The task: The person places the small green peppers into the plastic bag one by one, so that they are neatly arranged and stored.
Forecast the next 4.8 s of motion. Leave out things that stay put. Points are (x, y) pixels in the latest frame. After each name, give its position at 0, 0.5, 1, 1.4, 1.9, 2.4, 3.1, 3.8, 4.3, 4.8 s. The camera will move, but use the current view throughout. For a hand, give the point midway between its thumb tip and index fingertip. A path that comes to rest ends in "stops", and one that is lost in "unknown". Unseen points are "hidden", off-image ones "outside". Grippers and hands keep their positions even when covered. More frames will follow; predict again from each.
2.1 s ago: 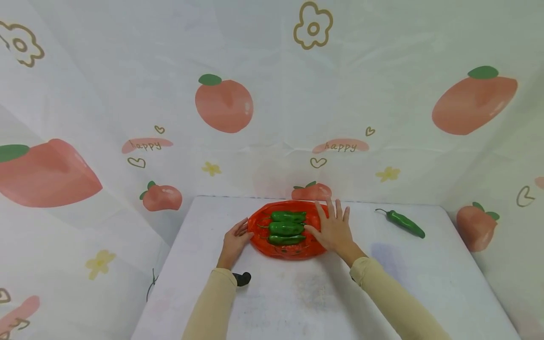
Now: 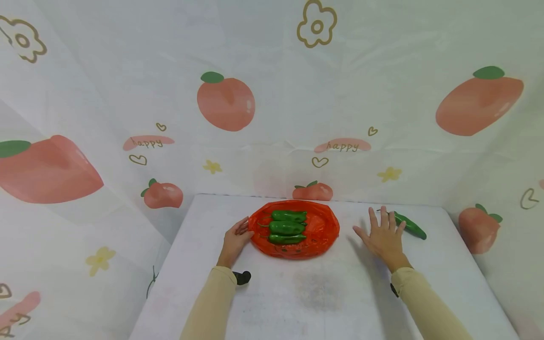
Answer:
small green pepper: (408, 225) (408, 225) (408, 225) (408, 225) (408, 225) (404, 221) (401, 224) (397, 223) (389, 218) (383, 212)
right hand: (362, 219) (378, 219) (398, 224) (405, 224) (411, 222) (413, 224) (411, 230) (405, 229) (396, 224) (390, 218)

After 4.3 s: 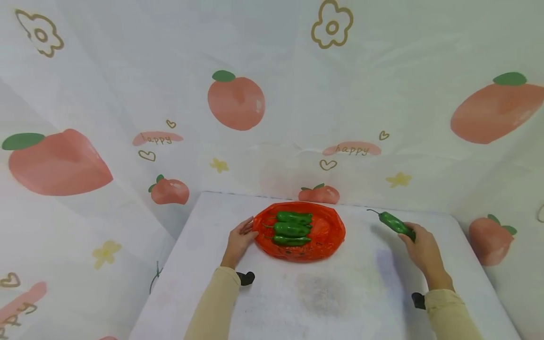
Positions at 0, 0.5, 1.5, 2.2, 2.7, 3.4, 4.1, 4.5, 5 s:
small green pepper: (397, 225) (392, 218) (376, 208) (354, 209) (341, 212) (320, 218) (301, 220) (294, 220) (291, 219)
right hand: (404, 231) (398, 225) (382, 214) (359, 214) (344, 217) (323, 222) (304, 222) (297, 222) (292, 223)

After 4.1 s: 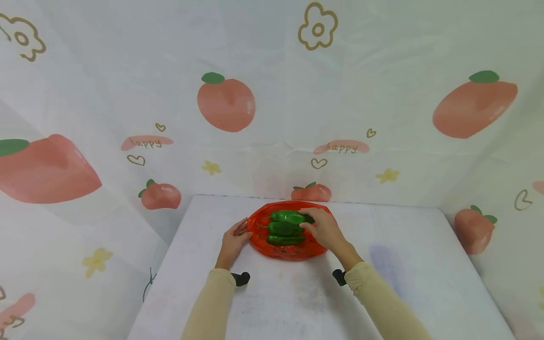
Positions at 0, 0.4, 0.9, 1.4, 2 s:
small green pepper: (295, 218) (287, 219) stops
right hand: (297, 221) (290, 221) (286, 222) stops

